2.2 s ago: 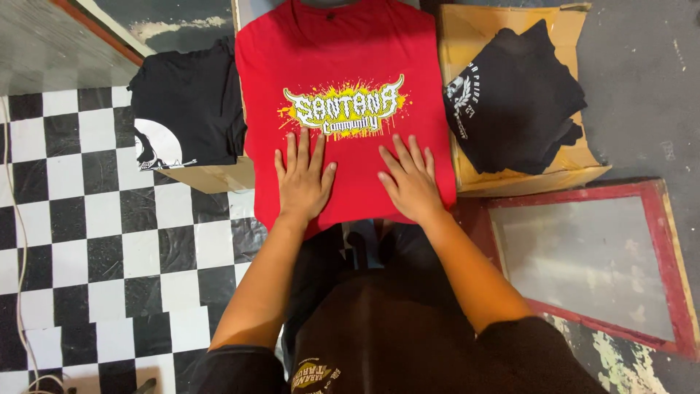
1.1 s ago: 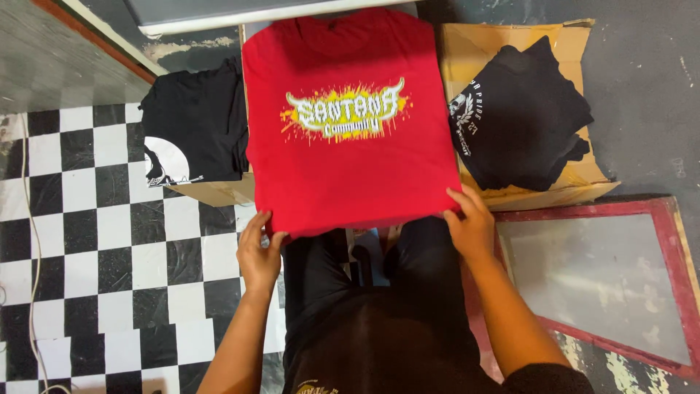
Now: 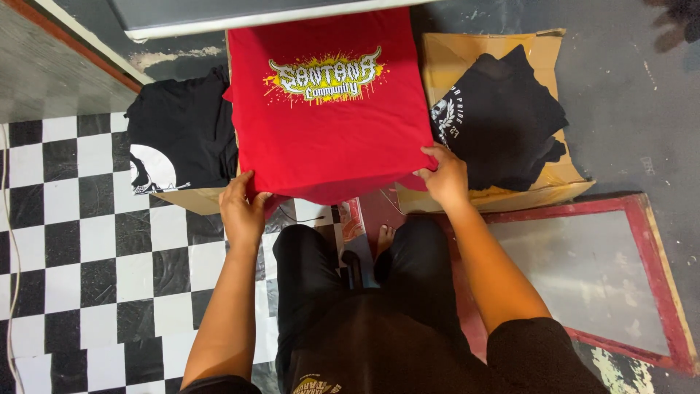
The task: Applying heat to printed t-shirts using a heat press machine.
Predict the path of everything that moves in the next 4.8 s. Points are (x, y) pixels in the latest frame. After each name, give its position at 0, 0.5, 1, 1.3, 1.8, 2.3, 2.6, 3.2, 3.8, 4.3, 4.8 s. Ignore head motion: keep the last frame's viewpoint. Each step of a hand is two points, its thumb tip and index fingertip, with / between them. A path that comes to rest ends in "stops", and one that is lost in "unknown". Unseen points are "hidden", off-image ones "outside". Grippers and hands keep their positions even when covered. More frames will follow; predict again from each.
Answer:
red printed t-shirt: (330, 101) outside stops
black heat press lid with handle: (295, 9) (295, 9) (295, 9) (295, 9) (295, 9) (295, 9) (295, 9) outside outside outside (339, 22)
left hand: (270, 195)/(251, 174) (306, 191)/(277, 156) (305, 184)/(285, 159) (340, 171)/(326, 142) (345, 174)/(331, 143) (349, 163)/(341, 138) (346, 62)/(340, 14) unknown
right hand: (415, 171)/(425, 148) (375, 185)/(392, 139) (401, 165)/(420, 141) (353, 170)/(363, 139) (360, 170)/(368, 139) (385, 165)/(385, 132) (395, 49)/(393, 21) unknown

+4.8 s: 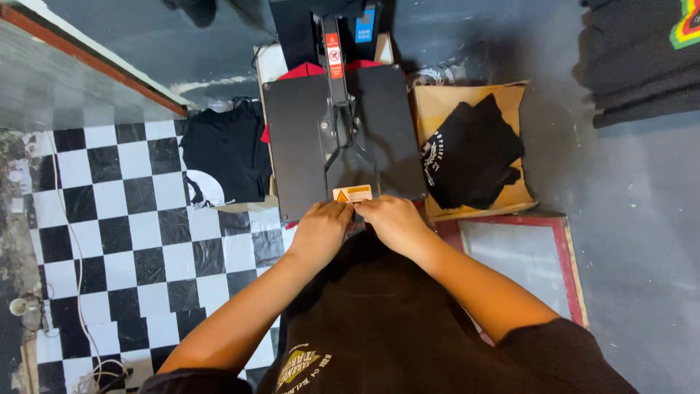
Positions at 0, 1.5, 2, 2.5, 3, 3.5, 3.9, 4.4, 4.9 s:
left hand: (345, 223)/(348, 208) (339, 221)/(345, 217) (341, 222)/(345, 219) (339, 222)/(345, 217) (338, 223)/(344, 218) (339, 222)/(345, 211) (340, 223)/(344, 215) (341, 220)/(350, 193) (333, 116)/(315, 72)
right hand: (370, 218)/(360, 210) (363, 216)/(360, 212) (363, 216)/(359, 212) (363, 216)/(360, 213) (362, 218)/(359, 216) (362, 216)/(356, 211) (363, 226)/(361, 217) (370, 220)/(361, 197) (354, 105)/(358, 69)

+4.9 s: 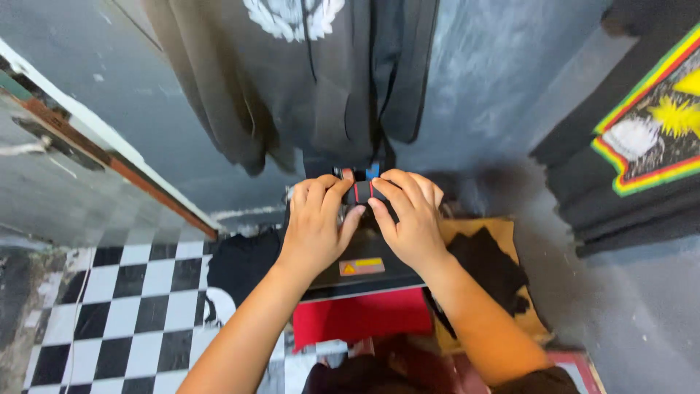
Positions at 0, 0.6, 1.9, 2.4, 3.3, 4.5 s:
red printed t-shirt: (361, 314) (361, 314) (361, 314) (335, 342) outside outside
black heat press lid with handle: (357, 239) (356, 239) (294, 232) (294, 232) (294, 232) hidden
left hand: (357, 209)/(349, 180) (351, 177)/(339, 152) (317, 326)/(310, 304) (267, 322)/(272, 324) (282, 343)/(285, 345) (241, 353)/(244, 354)
right hand: (372, 203)/(377, 181) (364, 177)/(369, 155) (385, 320)/(393, 297) (408, 325)/(417, 313) (426, 324)/(424, 309) (437, 339)/(437, 332)

